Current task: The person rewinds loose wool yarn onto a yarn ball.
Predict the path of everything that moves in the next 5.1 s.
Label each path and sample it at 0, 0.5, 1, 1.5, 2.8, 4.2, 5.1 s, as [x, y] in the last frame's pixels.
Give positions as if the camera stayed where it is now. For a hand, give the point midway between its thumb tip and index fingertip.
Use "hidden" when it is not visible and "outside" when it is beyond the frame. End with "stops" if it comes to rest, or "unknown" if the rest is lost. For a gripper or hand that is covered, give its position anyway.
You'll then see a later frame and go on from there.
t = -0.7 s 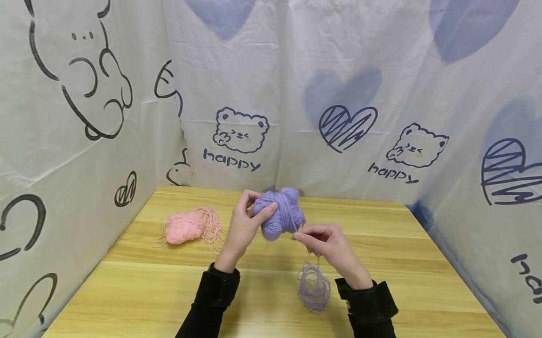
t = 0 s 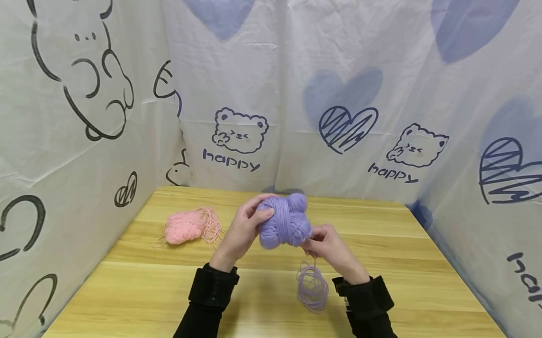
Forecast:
purple yarn ball: [285, 222] [285, 239] [285, 230] [281, 208] [282, 211] [290, 238] [281, 212]
left hand: [273, 205] [283, 226] [280, 223] [271, 207] [266, 200] [286, 227] [272, 206]
right hand: [296, 245] [306, 240] [304, 224] [294, 228] [296, 237] [309, 225] [295, 237]

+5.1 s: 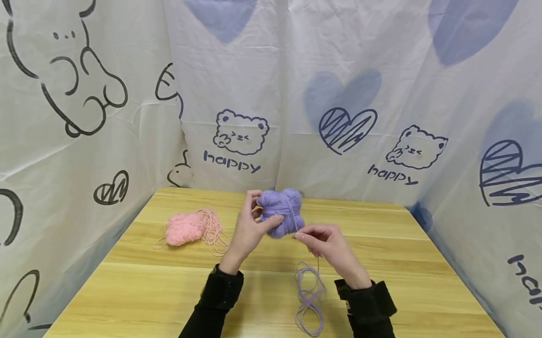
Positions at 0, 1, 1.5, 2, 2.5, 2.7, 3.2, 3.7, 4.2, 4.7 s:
purple yarn ball: [281, 212] [288, 224] [291, 245] [291, 241] [285, 223] [282, 218] [278, 210] [284, 218] [289, 242] [290, 243]
left hand: [273, 207] [273, 215] [283, 232] [285, 231] [278, 217] [275, 212] [266, 205] [268, 209] [280, 230] [284, 233]
right hand: [296, 237] [302, 247] [306, 236] [311, 226] [303, 230] [298, 234] [292, 240] [295, 244] [305, 236] [309, 229]

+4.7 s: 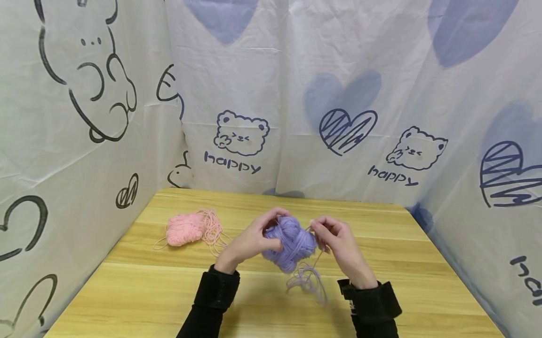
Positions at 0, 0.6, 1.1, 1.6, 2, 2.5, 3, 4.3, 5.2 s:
purple yarn ball: [290, 243] [285, 224] [281, 213] [285, 220] [292, 240] [292, 243] [283, 220] [293, 232] [290, 239]
left hand: [284, 233] [277, 216] [269, 209] [270, 213] [280, 231] [286, 236] [276, 216] [279, 223] [285, 232]
right hand: [310, 229] [299, 237] [294, 241] [300, 245] [305, 237] [311, 228] [301, 234] [304, 238] [310, 227]

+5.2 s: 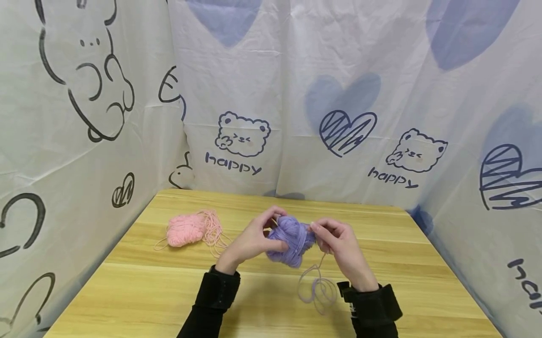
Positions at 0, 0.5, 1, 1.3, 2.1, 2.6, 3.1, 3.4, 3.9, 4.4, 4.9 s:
purple yarn ball: [290, 240] [283, 223] [282, 216] [284, 222] [290, 247] [289, 249] [284, 223] [283, 217] [284, 219] [289, 246] [288, 247]
left hand: [285, 233] [275, 218] [269, 211] [269, 215] [277, 236] [285, 240] [276, 218] [270, 211] [268, 213] [279, 235] [284, 238]
right hand: [310, 229] [300, 241] [294, 245] [299, 249] [306, 246] [310, 235] [299, 243] [294, 248] [295, 247] [308, 241] [313, 232]

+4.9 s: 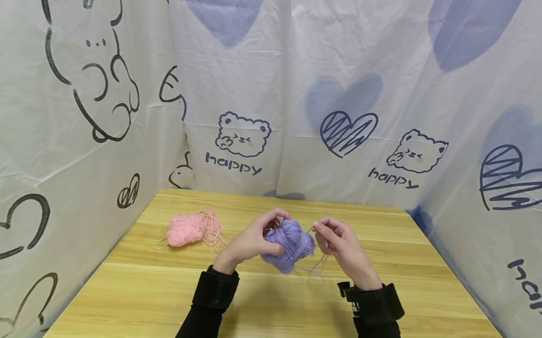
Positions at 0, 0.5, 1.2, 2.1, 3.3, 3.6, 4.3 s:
purple yarn ball: [289, 245] [285, 227] [281, 213] [288, 230] [282, 226] [280, 215] [288, 224]
left hand: [285, 236] [279, 220] [267, 207] [275, 220] [276, 219] [269, 211] [274, 215]
right hand: [314, 231] [304, 238] [293, 246] [308, 240] [304, 236] [296, 245] [301, 247]

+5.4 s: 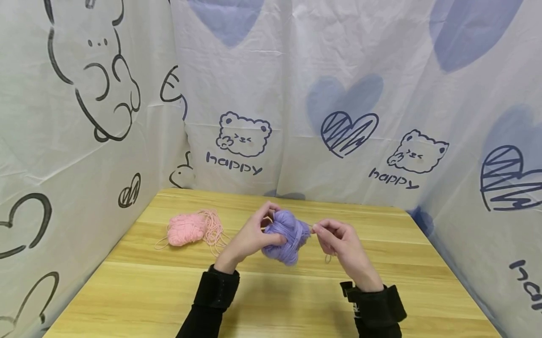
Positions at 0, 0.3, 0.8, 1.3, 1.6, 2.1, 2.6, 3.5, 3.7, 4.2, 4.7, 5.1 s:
purple yarn ball: [286, 237] [282, 222] [280, 212] [287, 248] [287, 236] [279, 214] [285, 216] [325, 224] [344, 227] [364, 242] [365, 247] [367, 249]
left hand: [281, 228] [275, 215] [263, 206] [284, 235] [282, 228] [267, 207] [269, 208] [264, 215] [247, 214] [201, 215] [173, 225] [181, 233]
right hand: [312, 232] [306, 237] [297, 250] [315, 235] [310, 233] [292, 245] [296, 242] [325, 226] [342, 228] [362, 242] [365, 250] [380, 244]

